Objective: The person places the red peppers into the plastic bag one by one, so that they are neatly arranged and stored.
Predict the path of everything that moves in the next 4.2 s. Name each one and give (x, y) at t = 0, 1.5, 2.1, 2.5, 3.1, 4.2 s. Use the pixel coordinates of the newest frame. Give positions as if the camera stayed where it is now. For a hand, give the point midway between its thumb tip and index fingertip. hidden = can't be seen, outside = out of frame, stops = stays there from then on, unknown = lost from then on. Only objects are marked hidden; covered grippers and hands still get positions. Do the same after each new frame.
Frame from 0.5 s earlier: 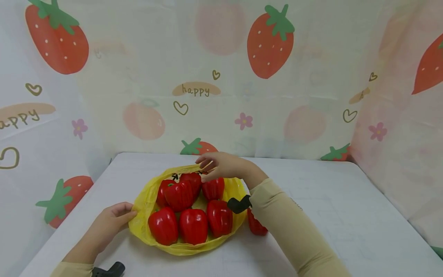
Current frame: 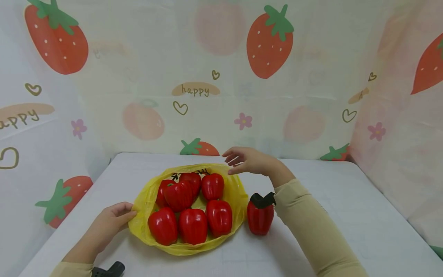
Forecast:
red bell pepper: (260, 216) (260, 216) (261, 216) (260, 213) (261, 211) (234, 176)
right hand: (222, 164) (257, 199) (255, 207) (257, 205) (257, 204) (232, 171)

